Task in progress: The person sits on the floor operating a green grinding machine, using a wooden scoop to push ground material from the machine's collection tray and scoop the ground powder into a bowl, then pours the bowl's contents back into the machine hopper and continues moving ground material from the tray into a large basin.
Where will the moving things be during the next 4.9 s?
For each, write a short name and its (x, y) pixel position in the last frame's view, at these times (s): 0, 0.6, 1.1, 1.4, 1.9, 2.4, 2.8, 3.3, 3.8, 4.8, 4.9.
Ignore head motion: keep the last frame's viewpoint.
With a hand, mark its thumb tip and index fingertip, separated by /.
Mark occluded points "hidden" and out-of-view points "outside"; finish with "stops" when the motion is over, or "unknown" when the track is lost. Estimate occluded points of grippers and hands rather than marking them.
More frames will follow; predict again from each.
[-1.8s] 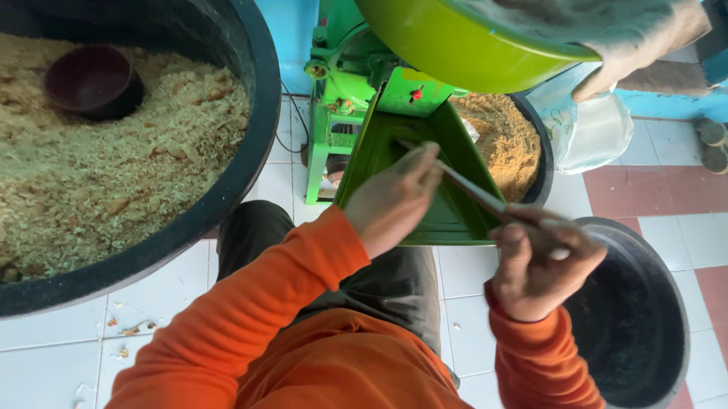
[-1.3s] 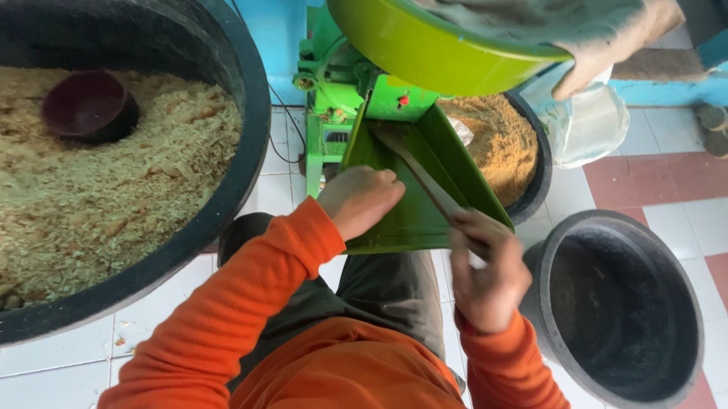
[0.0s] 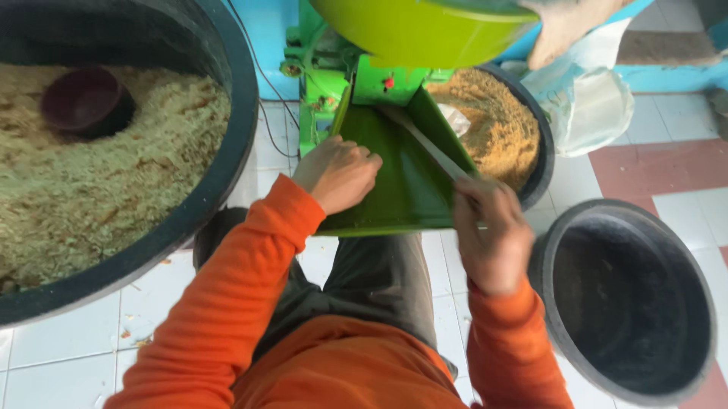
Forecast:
wooden spatula: (439, 158) (430, 174) (421, 173) (478, 184) (461, 131) (365, 99) (352, 108) (336, 118) stops
dark bowl with maroon interior: (88, 102) (88, 102) (88, 102) (88, 102) (88, 102) (88, 102) (88, 102) (84, 116) (49, 57) (25, 91) (36, 93)
left hand: (370, 176)/(362, 173) (384, 182)/(373, 182) (389, 185)/(378, 184) (391, 178)/(381, 181) (300, 197)/(301, 179) (193, 193)/(172, 169) (234, 216)/(208, 189) (271, 236)/(251, 219) (299, 234)/(277, 224) (297, 229)/(283, 223) (307, 232)/(286, 224)
right hand: (462, 195)/(466, 187) (457, 229)/(462, 225) (444, 214)/(449, 212) (583, 238)/(572, 237) (565, 154)/(559, 157) (368, 150)/(361, 115) (159, 89)/(171, 63) (137, 106)/(145, 90) (118, 89)/(92, 31) (113, 116)/(49, 72) (122, 122)/(63, 84)

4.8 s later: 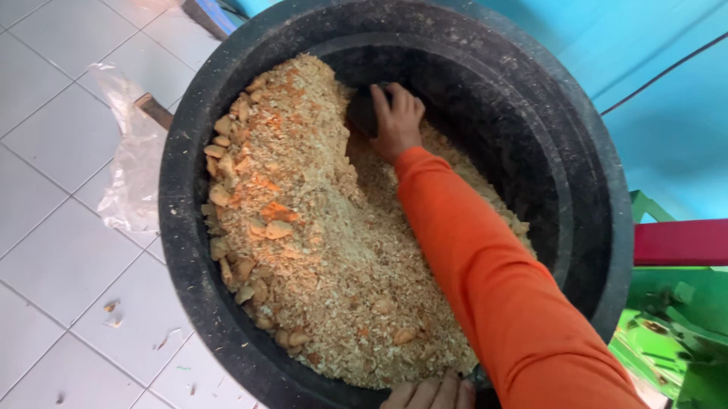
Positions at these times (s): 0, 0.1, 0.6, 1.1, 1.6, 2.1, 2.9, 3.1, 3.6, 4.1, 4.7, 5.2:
dark bowl with maroon interior: (369, 110) (373, 116) (441, 127) (454, 177) (419, 103) (419, 170) (464, 207) (483, 217) (523, 275) (519, 288) outside outside
left hand: (465, 388)/(463, 377) (473, 401)/(462, 377) (468, 405)/(460, 373) (467, 389)/(457, 356) (468, 397)/(457, 367) (474, 392)/(464, 361) (463, 355)/(455, 331) (464, 342)/(457, 315) (512, 211)/(457, 141) (567, 212)/(532, 163) (536, 184)/(499, 162) outside
right hand: (372, 131)/(371, 80) (374, 140)/(370, 93) (449, 148)/(440, 101) (460, 198)/(443, 153) (457, 118)/(406, 84) (439, 187)/(414, 149) (486, 185)/(475, 157) (521, 169)/(501, 158) (557, 185)/(493, 176) (550, 188)/(494, 183) (642, 243)/(560, 202) outside

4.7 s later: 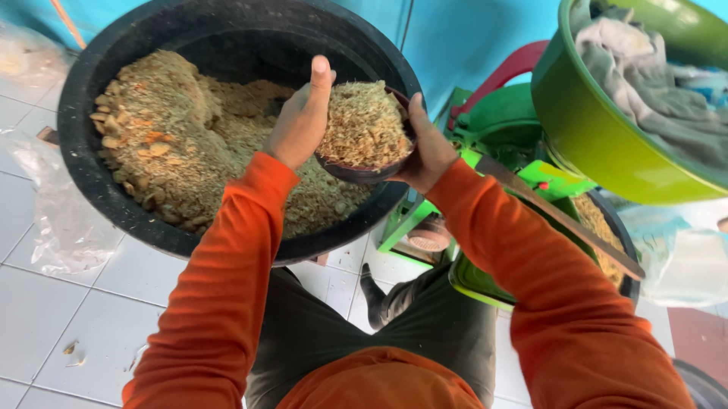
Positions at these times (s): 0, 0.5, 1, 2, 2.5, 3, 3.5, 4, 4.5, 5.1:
wooden spatula: (560, 218) (560, 218) (560, 218) (560, 218) (560, 218) (560, 218) (560, 218) (560, 218) (556, 218) (652, 273)
dark bowl with maroon interior: (364, 133) (519, 216) (545, 242) (535, 231) (584, 248) (599, 264) (550, 254) (284, 92) (289, 103) (289, 103)
left hand: (320, 65)/(329, 83) (505, 149)/(485, 169) (515, 171)/(517, 202) (488, 178)/(496, 170) (500, 201)/(497, 206) (503, 239)/(521, 202) (505, 225)/(507, 184) (249, 96)/(230, 102) (422, 231)/(427, 200) (448, 284)/(441, 278)
right hand: (419, 92)/(377, 94) (586, 178)/(527, 166) (589, 227)/(598, 206) (492, 258)/(547, 211) (554, 281)/(625, 250) (566, 315)/(652, 298) (559, 366)/(637, 305) (660, 265)/(705, 253) (610, 275)/(622, 264) (637, 353)/(677, 371)

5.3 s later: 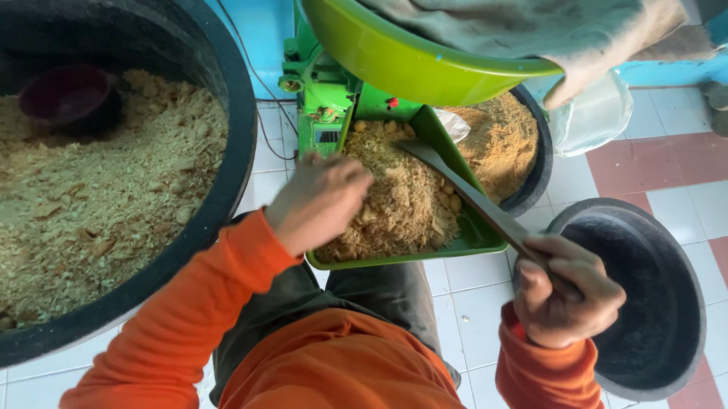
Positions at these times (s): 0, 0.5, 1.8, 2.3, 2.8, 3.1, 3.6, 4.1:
wooden spatula: (483, 207) (491, 193) (559, 191) (510, 183) (503, 190) (491, 177) (531, 198) (440, 176)
left hand: (356, 195)/(358, 188) (355, 143)/(368, 133) (328, 167)/(326, 170) (377, 223)/(391, 209) (361, 179)/(381, 173) (346, 128)/(366, 117) (361, 122)/(370, 115) (331, 159)/(337, 158)
right hand: (512, 259)/(554, 254) (488, 252)/(531, 249) (542, 247)/(568, 245) (493, 242)/(540, 231) (474, 235)/(526, 238) (471, 216)/(511, 223) (523, 234)/(566, 244) (435, 226)/(470, 227)

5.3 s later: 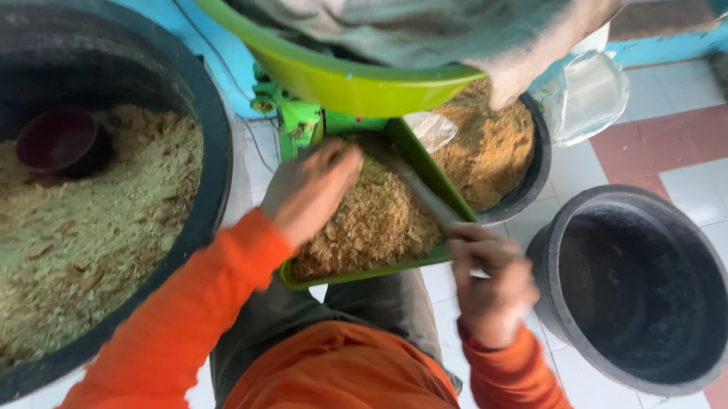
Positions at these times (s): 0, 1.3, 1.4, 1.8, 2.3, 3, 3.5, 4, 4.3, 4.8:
wooden spatula: (423, 193) (446, 194) (444, 200) (403, 194) (509, 236) (424, 196) (417, 204) (419, 208) (397, 201) (515, 224)
left hand: (349, 177)/(346, 169) (327, 188)/(330, 191) (320, 193)/(325, 194) (326, 197)/(343, 191) (362, 203)/(379, 204) (316, 208)/(324, 206) (309, 187)/(308, 188) (315, 184)/(310, 190) (329, 192)/(345, 186) (395, 227)/(393, 218)
right hand: (452, 233)/(471, 241) (503, 235)/(530, 237) (484, 226)/(507, 231) (428, 226)/(450, 227) (590, 267)/(636, 270) (456, 234)/(475, 234) (445, 249)/(464, 248) (456, 239)/(474, 234) (420, 237)/(433, 233) (611, 283)/(645, 289)

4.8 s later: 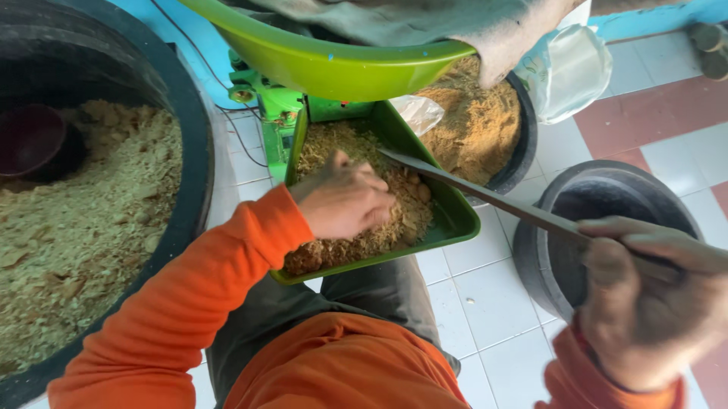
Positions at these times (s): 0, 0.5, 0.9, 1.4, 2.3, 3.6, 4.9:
wooden spatula: (506, 204) (454, 200) (428, 190) (399, 168) (434, 183) (409, 180) (481, 209)
left hand: (386, 213)/(384, 204) (341, 218)/(348, 207) (308, 204)/(315, 199) (312, 233)/(317, 230) (321, 174)/(329, 167) (300, 209)/(317, 198) (339, 210)/(353, 207)
right hand: (602, 258)/(635, 262) (509, 235)/(543, 241) (467, 230)/(497, 231) (417, 208)/(429, 203) (480, 228)/(511, 224) (443, 209)/(460, 205) (551, 253)/(579, 252)

